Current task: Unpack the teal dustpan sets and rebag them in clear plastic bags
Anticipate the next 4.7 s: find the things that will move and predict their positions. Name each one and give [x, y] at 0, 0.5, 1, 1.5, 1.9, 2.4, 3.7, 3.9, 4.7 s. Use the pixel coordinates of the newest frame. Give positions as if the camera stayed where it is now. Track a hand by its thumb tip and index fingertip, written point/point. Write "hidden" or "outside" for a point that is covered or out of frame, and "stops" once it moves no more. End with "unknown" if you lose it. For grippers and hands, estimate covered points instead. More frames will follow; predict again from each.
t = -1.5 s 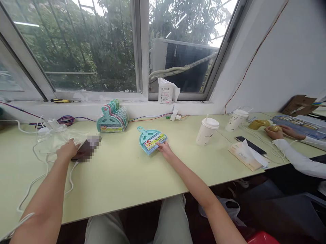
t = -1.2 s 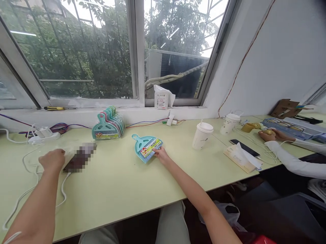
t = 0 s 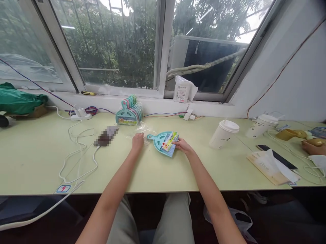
teal dustpan and brush set: [165, 142] [163, 137] [163, 132] [167, 129] stops
clear plastic bag: [145, 133] [149, 129] [144, 127] [158, 128] [160, 129] [162, 129] [165, 130] stops
left hand: [140, 137]/[144, 136] [156, 136]/[159, 134] [149, 130]/[138, 126] [164, 137]/[156, 130] [159, 135]/[149, 129] [162, 137]/[152, 129] [164, 141]/[156, 131] stops
right hand: [172, 142]/[172, 138] [166, 139]/[167, 138] [168, 137]/[169, 135] [171, 136]/[173, 133] [169, 137]/[172, 133] [174, 134]/[174, 135] stops

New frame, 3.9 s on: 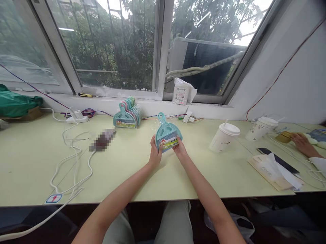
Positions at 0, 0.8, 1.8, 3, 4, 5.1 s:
teal dustpan and brush set: [167, 134] [167, 135] [166, 134] [168, 134] [166, 132] [160, 142]
clear plastic bag: [165, 134] [164, 135] [164, 134] [167, 134] [166, 132] [160, 142]
left hand: [162, 145]/[154, 135] [164, 146]/[154, 135] [164, 146]/[152, 134] [165, 145]/[161, 140] [162, 142]/[161, 136] [156, 146]/[158, 143]
right hand: [176, 136]/[174, 137] [174, 137]/[174, 137] [171, 139]/[173, 137] [177, 136]/[175, 137] [171, 139]/[173, 135] [171, 143]/[171, 143]

